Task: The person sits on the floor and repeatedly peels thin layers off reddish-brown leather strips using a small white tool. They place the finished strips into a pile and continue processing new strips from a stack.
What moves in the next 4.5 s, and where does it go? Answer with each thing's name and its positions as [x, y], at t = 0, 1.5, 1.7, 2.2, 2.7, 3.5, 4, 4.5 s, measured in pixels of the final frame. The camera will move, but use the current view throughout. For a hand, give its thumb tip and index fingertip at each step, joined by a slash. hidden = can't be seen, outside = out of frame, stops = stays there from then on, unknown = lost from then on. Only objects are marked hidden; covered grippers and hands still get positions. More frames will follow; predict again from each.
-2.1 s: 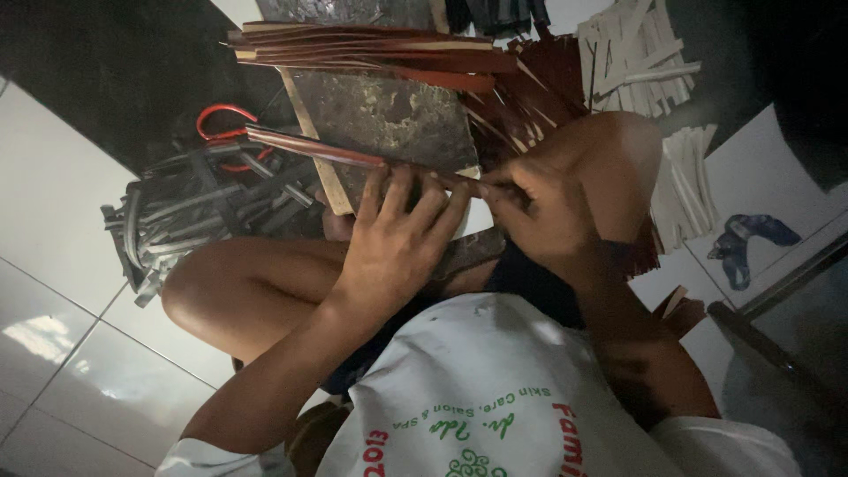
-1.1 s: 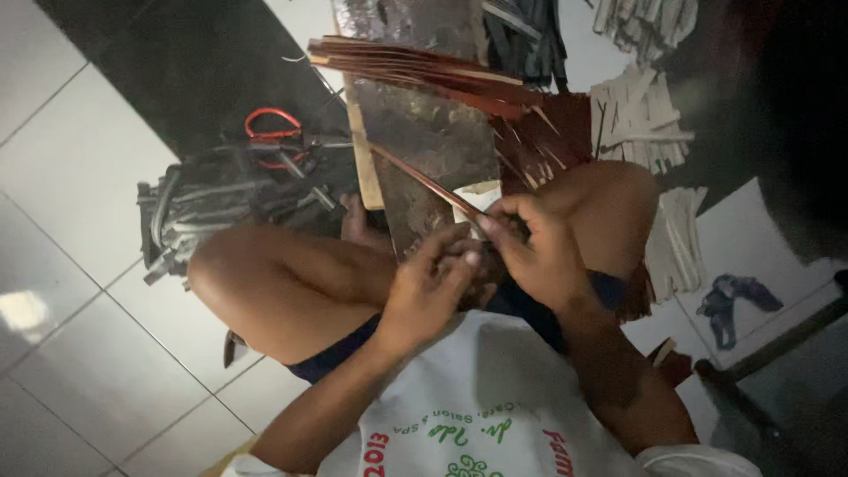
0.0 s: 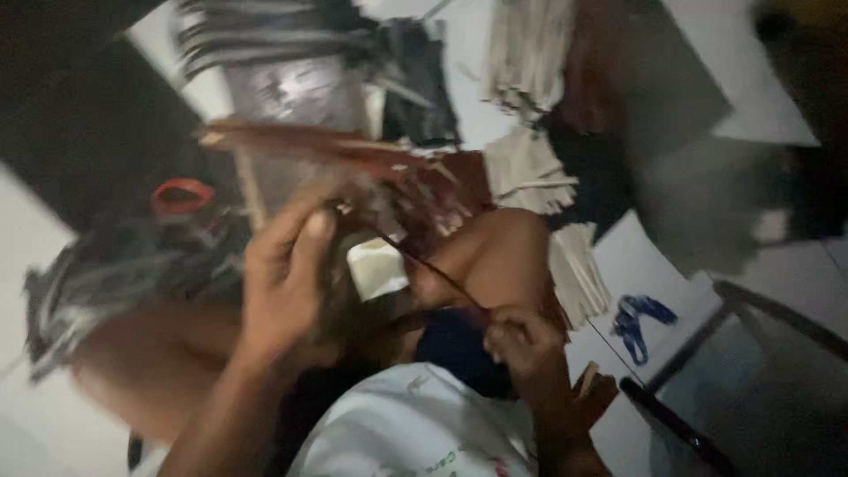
black and grey strip: hidden [249, 25] [244, 49] [319, 236] [327, 243] [327, 243] [318, 244] hidden
black and grey strip: hidden [258, 9] [250, 40] [290, 132] [273, 134] [196, 45] [197, 30] hidden
left hand: [329, 216]/[339, 188] [197, 151]/[186, 126] [217, 170]/[207, 148] [261, 205]/[234, 179] [278, 227]/[264, 215] [272, 228]/[265, 213] stops
right hand: [496, 323]/[491, 318] [282, 31]/[278, 12] [285, 59]/[281, 47] [354, 237]/[358, 220] [268, 105]/[276, 92] [252, 78]/[248, 45] [284, 82]/[278, 75] [323, 231]/[331, 228]

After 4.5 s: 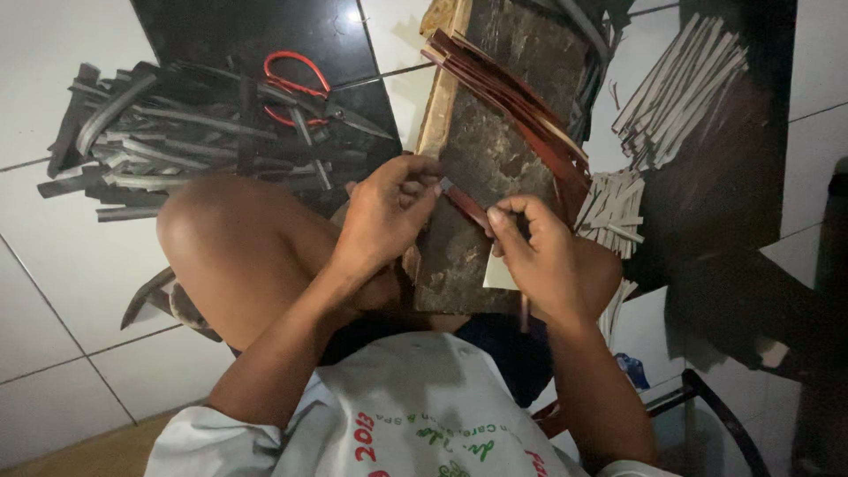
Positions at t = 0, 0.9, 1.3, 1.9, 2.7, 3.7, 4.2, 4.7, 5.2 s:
reddish-brown leather strip: [482, 219] [475, 216] [481, 223] [480, 227] [470, 204] [480, 224] [476, 223] [472, 223] [459, 201]
left hand: [435, 189]/[435, 168] [444, 186]/[433, 172] [443, 187]/[432, 169] [436, 189]/[442, 169] [437, 223]/[461, 189] [443, 233]/[468, 204] [460, 251]/[482, 219] [452, 252]/[484, 227] [452, 243]/[476, 212]
right hand: [492, 214]/[490, 211] [482, 208]/[485, 209] [490, 227]/[502, 225] [487, 235]/[501, 236] [468, 203]/[488, 202] [497, 240]/[506, 236] [513, 263]/[521, 259] [512, 262]/[514, 259] [495, 245]/[501, 247]

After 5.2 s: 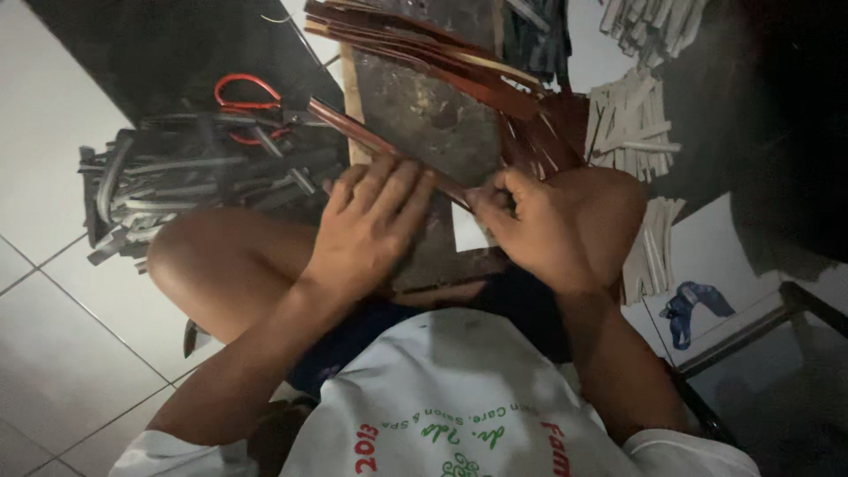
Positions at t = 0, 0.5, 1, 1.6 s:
left hand: [413, 213]/[425, 173] [411, 213]/[429, 177] [422, 217]/[439, 184] [447, 237]/[464, 200]
right hand: [473, 200]/[484, 201] [493, 214]/[501, 213] [489, 214]/[500, 212] [518, 222]/[516, 205]

